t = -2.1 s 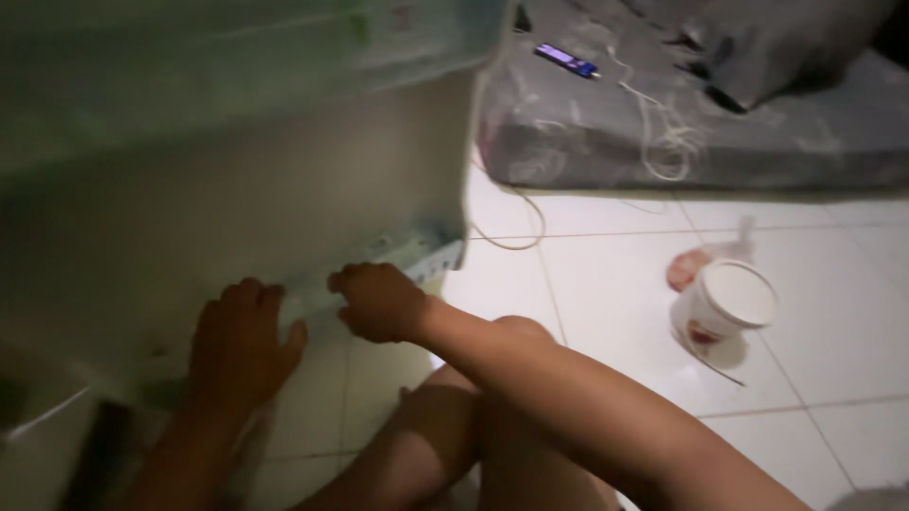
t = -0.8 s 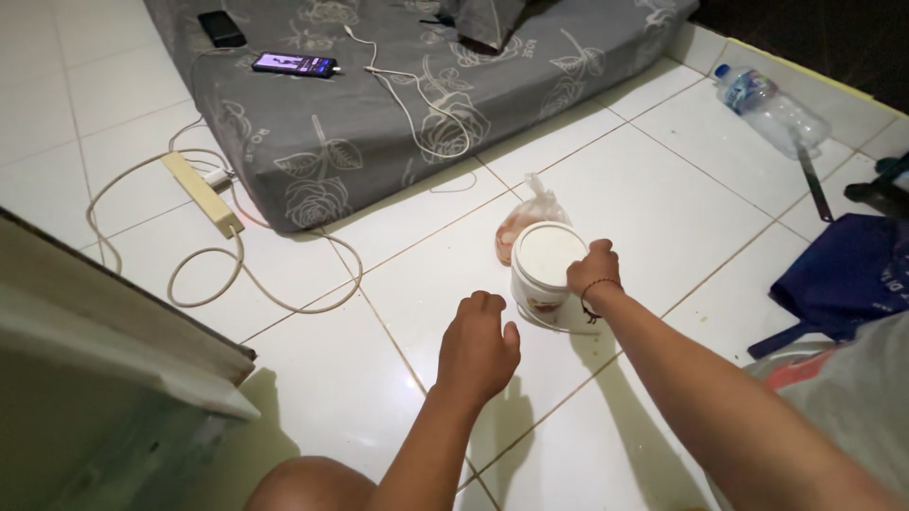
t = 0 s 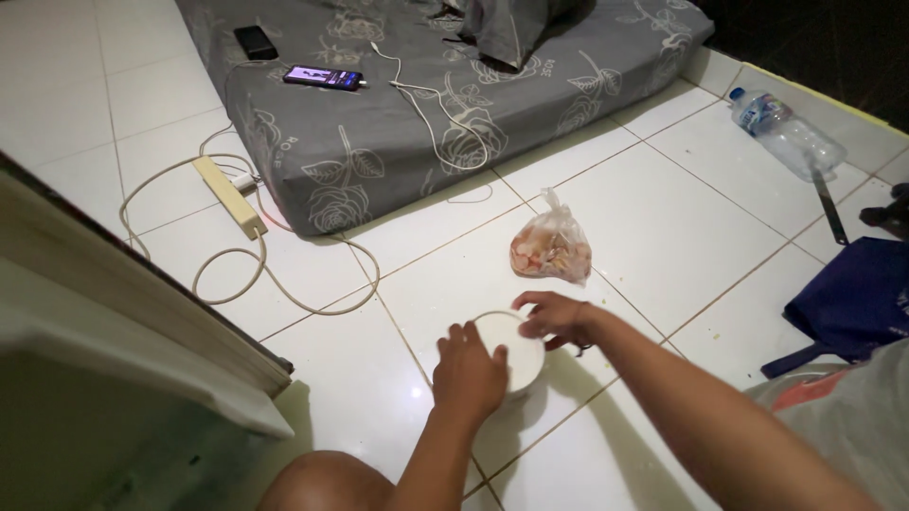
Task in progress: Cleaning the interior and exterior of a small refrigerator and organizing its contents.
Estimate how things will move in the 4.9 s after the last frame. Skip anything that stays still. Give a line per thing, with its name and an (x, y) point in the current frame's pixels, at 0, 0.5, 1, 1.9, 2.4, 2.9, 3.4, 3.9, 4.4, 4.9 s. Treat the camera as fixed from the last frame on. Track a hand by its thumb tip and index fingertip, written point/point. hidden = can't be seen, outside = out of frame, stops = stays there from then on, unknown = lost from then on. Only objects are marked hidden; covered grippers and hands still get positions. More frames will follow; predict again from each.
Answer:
small white lidded bucket: (504, 358) (474, 370) (461, 360) (450, 367) (456, 366) (447, 344) (452, 343) (451, 342) (446, 347) (438, 356)
left hand: (506, 350)/(474, 325) (441, 361)/(431, 367) (430, 346)/(420, 364) (424, 344)/(414, 369) (422, 342)/(418, 372) (425, 342)/(411, 370) (425, 334)/(408, 356) (428, 338)/(410, 358) (425, 338)/(409, 358) (412, 343)/(400, 375)
right hand: (521, 330)/(515, 313) (466, 314)/(476, 328) (463, 304)/(479, 318) (431, 331)/(445, 313) (428, 310)/(456, 320) (449, 287)/(471, 314) (450, 299)/(469, 302) (447, 289)/(463, 300) (424, 318)/(433, 296) (418, 314)/(447, 312)

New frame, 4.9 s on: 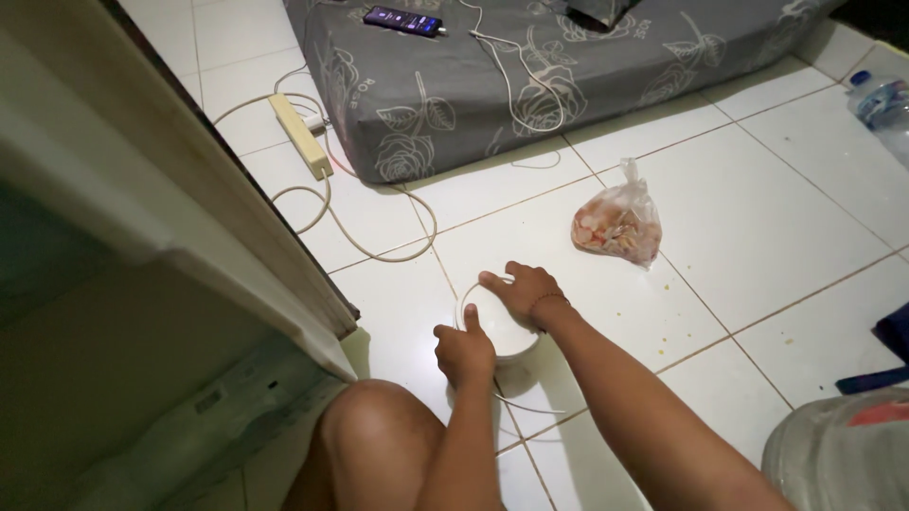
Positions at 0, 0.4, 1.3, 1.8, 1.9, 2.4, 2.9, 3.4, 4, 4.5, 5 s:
small white lidded bucket: (498, 321) (502, 321) (497, 313) (497, 320) (499, 320) (500, 315) (500, 320) (507, 315) (510, 320) (508, 322) (520, 314)
left hand: (470, 306)/(453, 336) (471, 301)/(459, 330) (479, 306)/(458, 336) (462, 310)/(456, 337) (463, 309)/(458, 336) (474, 307)/(455, 334) (475, 309)/(460, 333) (476, 303)/(463, 326) (475, 308)/(466, 332) (473, 313)/(469, 336) (479, 308)/(473, 327)
right hand: (482, 276)/(508, 279) (490, 270)/(517, 289) (480, 272)/(492, 269) (481, 273)/(504, 283) (483, 272)/(507, 285) (492, 263)/(516, 276) (464, 290)/(477, 280) (494, 268)/(516, 276) (503, 270)/(524, 283) (512, 272)/(535, 299) (521, 261)/(539, 285)

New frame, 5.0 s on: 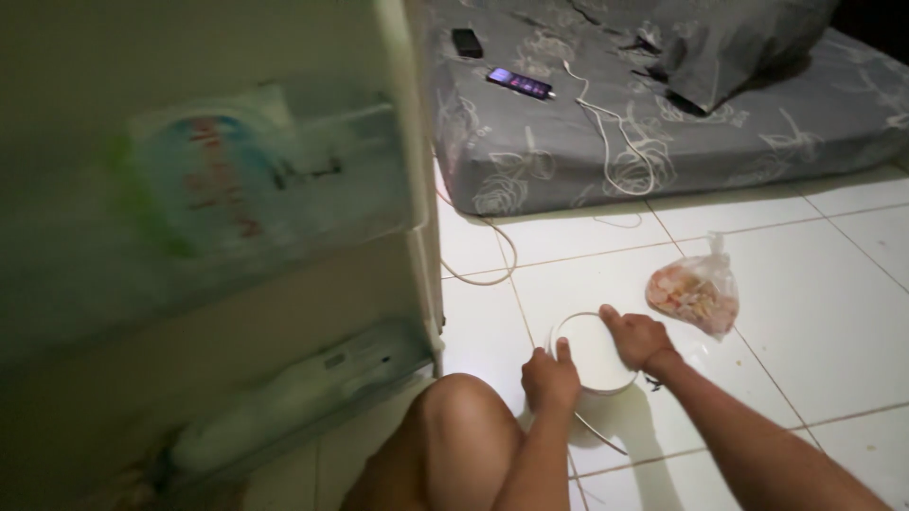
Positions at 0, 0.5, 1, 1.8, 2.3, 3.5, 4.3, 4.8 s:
small white lidded bucket: (595, 356) (569, 318) (524, 330) (258, 503) outside hidden hidden hidden
left hand: (560, 340)/(548, 358) (528, 302)/(521, 326) (467, 317)/(452, 334) outside outside unknown
right hand: (603, 307)/(615, 335) (572, 262)/(588, 275) (520, 260)/(530, 279) (235, 416)/(282, 412) outside unknown

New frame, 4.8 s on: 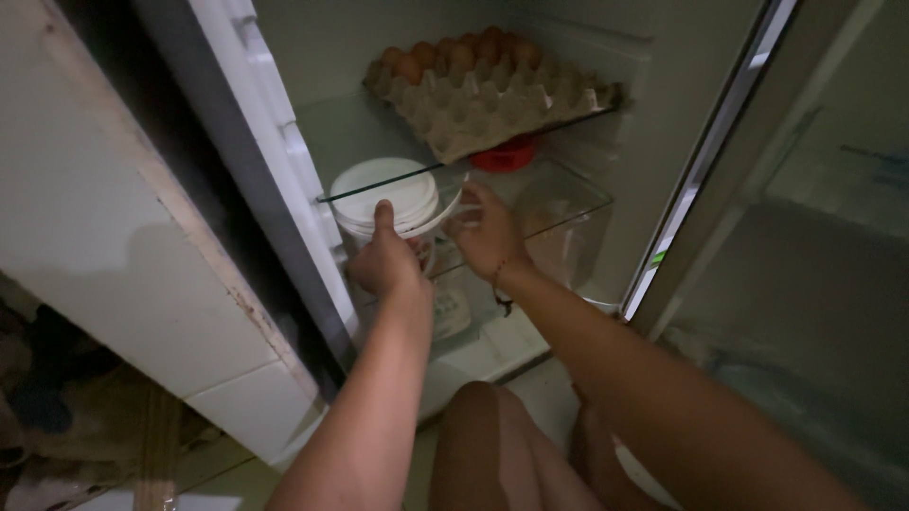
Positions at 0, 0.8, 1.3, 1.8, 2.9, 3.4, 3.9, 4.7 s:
small white lidded bucket: (388, 216) (388, 219) (390, 219) (392, 223) (391, 218) (411, 217) (414, 215) (418, 215)
left hand: (385, 204)/(399, 229) (392, 212)/(403, 222) (401, 236)/(404, 255) (400, 281)/(390, 285) (399, 277)/(397, 283) (388, 283)/(388, 283) (382, 273)/(383, 278) (382, 257)/(377, 257)
right hand: (443, 225)/(462, 188) (425, 229)/(431, 197) (462, 220)/(485, 217) (458, 265)/(466, 261) (381, 259)/(430, 190) (400, 249)/(449, 186) (402, 246)/(454, 189) (409, 250)/(457, 183)

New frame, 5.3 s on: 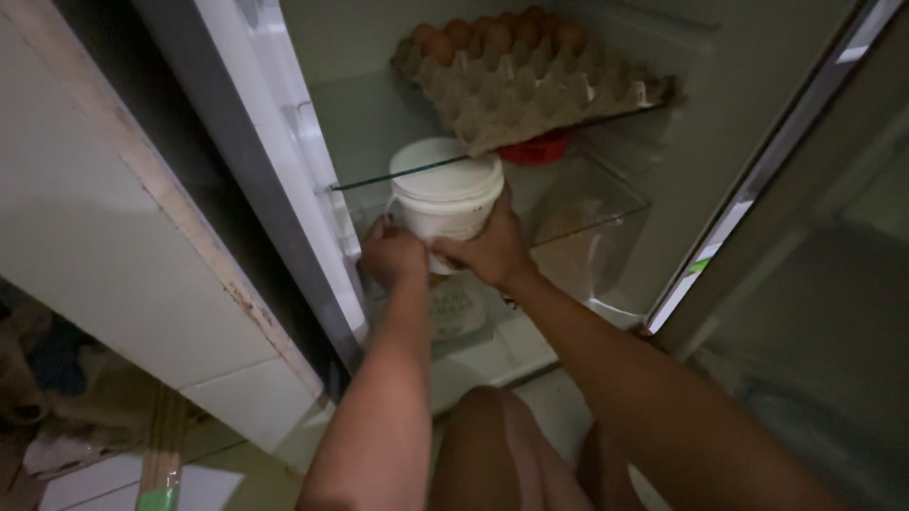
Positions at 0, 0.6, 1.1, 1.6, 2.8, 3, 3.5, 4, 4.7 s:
small white lidded bucket: (447, 202) (422, 202) (414, 204) (413, 206) (410, 214) (411, 212) (422, 203) (422, 203) hidden
left hand: (390, 227)/(389, 222) (394, 246)/(386, 239) (407, 258)/(395, 256) (410, 263)/(387, 254) (428, 273)/(384, 255) (437, 276)/(403, 262) (527, 261)/(525, 253) (845, 232)/(834, 227) outside
right hand: (433, 244)/(489, 172) (420, 252)/(466, 171) (402, 258)/(451, 188) (424, 262)/(458, 191) (428, 274)/(438, 215) (430, 279)/(450, 206) (525, 265)/(532, 249) (824, 234)/(810, 226) outside

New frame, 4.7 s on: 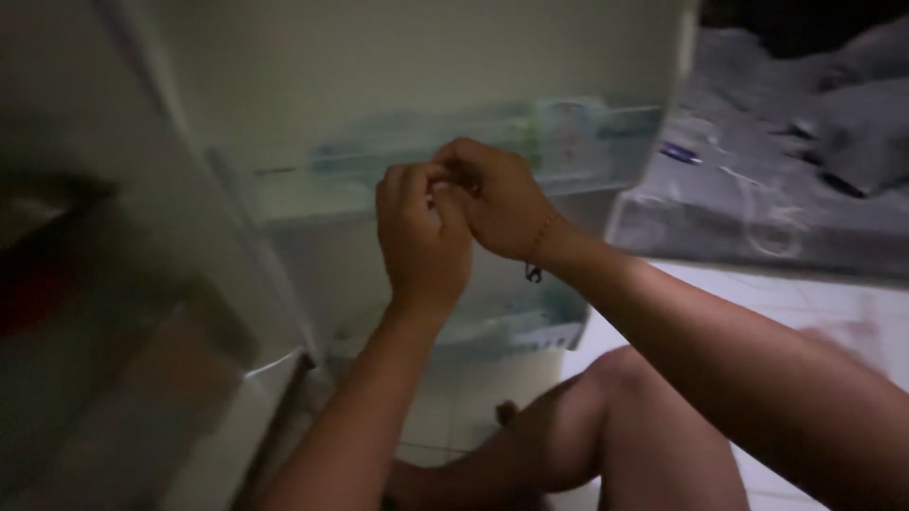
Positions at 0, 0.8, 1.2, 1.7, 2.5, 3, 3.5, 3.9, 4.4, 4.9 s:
clear plastic bag of food: (845, 341) (845, 341) (845, 341) (845, 341) (845, 341) (845, 341) (837, 337) (836, 345) (725, 325) (774, 324)
left hand: (445, 182)/(444, 177) (813, 207)/(814, 207) (839, 263)/(838, 270) (848, 321)/(843, 318) (806, 341)/(807, 324) (780, 347)/(778, 330) (781, 348)/(779, 337) (771, 345)/(764, 337) (712, 341)/(708, 343) (734, 334)/(719, 316)
right hand: (440, 188)/(435, 173) (797, 211)/(799, 206) (826, 275)/(827, 270) (822, 327)/(846, 318) (788, 339)/(834, 330) (787, 364)/(812, 343) (787, 345)/(800, 343) (779, 325)/(776, 323) (737, 318)/(747, 309) (734, 336)/(732, 335)

